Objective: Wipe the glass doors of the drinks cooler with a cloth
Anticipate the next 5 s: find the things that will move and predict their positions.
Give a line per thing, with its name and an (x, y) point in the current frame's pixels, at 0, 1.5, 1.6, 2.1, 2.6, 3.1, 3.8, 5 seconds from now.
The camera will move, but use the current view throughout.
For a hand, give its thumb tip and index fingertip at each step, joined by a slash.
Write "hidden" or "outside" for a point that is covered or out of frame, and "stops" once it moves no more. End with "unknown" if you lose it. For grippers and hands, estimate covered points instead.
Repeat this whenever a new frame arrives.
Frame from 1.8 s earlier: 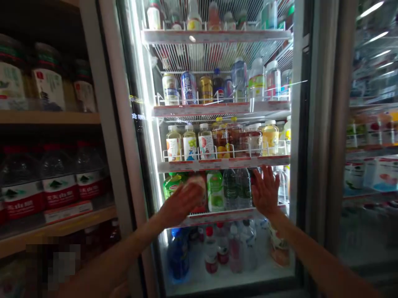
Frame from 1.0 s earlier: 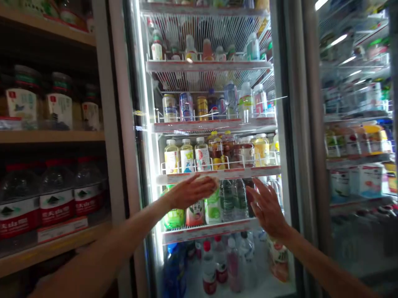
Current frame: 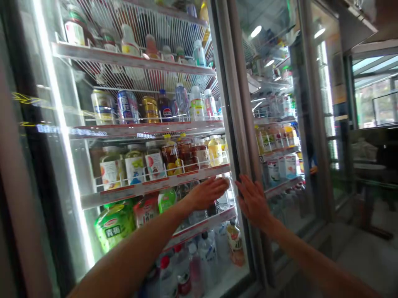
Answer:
small beige cleaning cloth: (223, 184) (146, 181) (120, 166) (131, 199) (86, 155) (143, 174) (157, 160) (215, 182)
left hand: (215, 190)/(227, 183) (139, 203)/(153, 194) (126, 197)/(138, 184) (118, 212)/(135, 205) (109, 183)/(114, 166) (131, 186)/(146, 177) (150, 176)/(162, 169) (203, 188)/(213, 185)
right hand: (240, 196)/(235, 180) (184, 198)/(177, 183) (183, 195)/(177, 181) (173, 200)/(165, 187) (177, 195)/(170, 182) (182, 194)/(173, 181) (199, 188)/(194, 175) (233, 192)/(226, 180)

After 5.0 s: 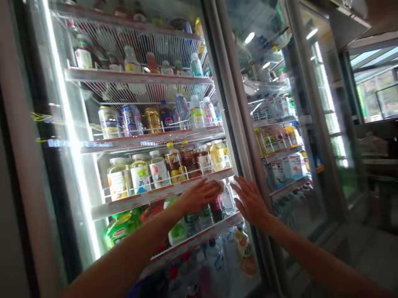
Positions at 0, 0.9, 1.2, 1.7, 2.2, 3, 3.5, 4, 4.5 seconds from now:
small beige cleaning cloth: (218, 187) (225, 171) (209, 173) (187, 207) (114, 177) (161, 236) (163, 199) (189, 219) (174, 198)
left hand: (207, 194)/(216, 190) (223, 198)/(231, 188) (206, 197)/(215, 189) (173, 214)/(185, 206) (123, 205)/(133, 193) (149, 248)/(161, 239) (162, 226)/(173, 214) (175, 229)/(187, 219) (147, 229)/(140, 212)
right hand: (237, 197)/(229, 185) (254, 200)/(246, 187) (238, 204)/(230, 191) (212, 207)/(204, 196) (190, 210)/(182, 198) (191, 224)/(181, 212) (203, 230)/(196, 216) (208, 229)/(200, 216) (171, 219)/(166, 204)

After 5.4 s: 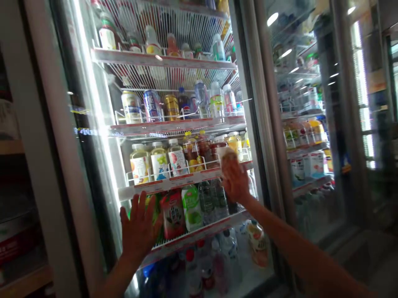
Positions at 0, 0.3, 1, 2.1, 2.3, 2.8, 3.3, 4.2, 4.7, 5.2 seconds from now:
small beige cleaning cloth: (228, 160) (206, 163) (211, 141) (138, 112) (77, 165) (120, 234) (172, 207) (237, 200) (233, 205) (234, 220)
left hand: (159, 212)/(155, 198) (158, 212)/(154, 198) (133, 177)/(115, 158) (103, 188)/(94, 169) (83, 196)/(67, 173) (96, 246)/(94, 224) (144, 255)/(146, 233) (179, 256)/(182, 235) (188, 253)/(187, 230) (187, 271)/(184, 247)
right hand: (224, 176)/(223, 161) (214, 176)/(208, 162) (216, 154)/(210, 138) (133, 146)/(117, 122) (106, 180)/(76, 170) (140, 245)/(112, 243) (181, 234)/(164, 220) (226, 222)/(225, 205) (231, 227)/(228, 210) (232, 241)/(226, 223)

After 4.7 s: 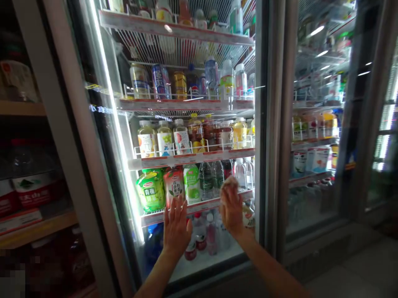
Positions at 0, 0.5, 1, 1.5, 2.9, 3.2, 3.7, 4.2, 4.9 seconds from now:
small beige cleaning cloth: (230, 185) (229, 198) (227, 201) (160, 224) (254, 184) (258, 182) (212, 183) (221, 172) (167, 173)
left hand: (186, 218)/(187, 200) (184, 232)/(183, 213) (170, 244)/(168, 225) (146, 251)/(141, 232) (173, 223)/(167, 206) (174, 223)/(167, 206) (170, 214)/(163, 197) (158, 215)/(149, 199) (134, 215)/(123, 197)
right hand: (226, 203)/(225, 188) (225, 215)/(222, 199) (213, 221)/(214, 204) (158, 247)/(153, 229) (240, 197)/(244, 183) (241, 195)/(245, 182) (215, 197)/(210, 183) (205, 192)/(206, 177) (160, 200)/(152, 183)

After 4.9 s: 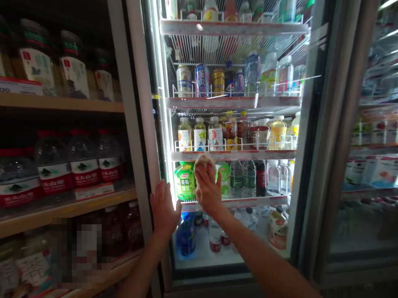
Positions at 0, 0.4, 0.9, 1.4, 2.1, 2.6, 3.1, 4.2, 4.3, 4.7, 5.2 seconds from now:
small beige cleaning cloth: (204, 166) (211, 172) (294, 157) (254, 152) (216, 156) (261, 133) (222, 153) (225, 127) (230, 130) (178, 103) (225, 160)
left hand: (176, 199)/(168, 183) (188, 191)/(181, 174) (202, 177)/(195, 161) (204, 175)/(195, 159) (197, 172)/(190, 155) (199, 164)/(193, 146) (207, 159)/(205, 141) (224, 142)/(225, 121) (236, 143)/(233, 123) (196, 124)/(195, 107) (209, 158)/(223, 154)
right hand: (197, 190)/(192, 173) (216, 186)/(207, 173) (272, 169)/(275, 157) (252, 167)/(248, 154) (223, 169)/(215, 155) (240, 154)/(244, 136) (230, 165)/(221, 153) (219, 155)/(216, 135) (227, 156)/(226, 136) (247, 148)/(250, 133) (247, 149)/(250, 134)

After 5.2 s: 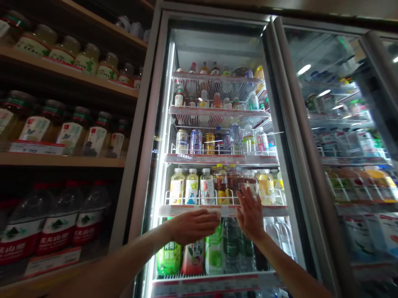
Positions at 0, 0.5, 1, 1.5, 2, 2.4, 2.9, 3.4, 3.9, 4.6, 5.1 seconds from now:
small beige cleaning cloth: (215, 219) (184, 161) (222, 202) (203, 163) (219, 203) (229, 188) (194, 109) (192, 75) (236, 78) (239, 82) (249, 89)
left hand: (199, 216)/(213, 212) (191, 188)/(201, 176) (208, 204)/(220, 199) (207, 187)/(215, 175) (205, 203)/(218, 196) (213, 190)/(227, 184) (198, 124)/(201, 114) (206, 91)/(206, 74) (231, 89)/(236, 76) (237, 93)/(239, 80) (254, 101)/(257, 87)
right hand: (238, 205)/(238, 191) (238, 206)/(238, 191) (237, 206)/(238, 191) (237, 207)/(238, 190) (238, 207)/(238, 191) (238, 156)/(237, 143) (236, 130)/(232, 117) (245, 102)/(244, 90) (248, 102)/(251, 84) (262, 97)/(265, 81) (268, 98)/(271, 81)

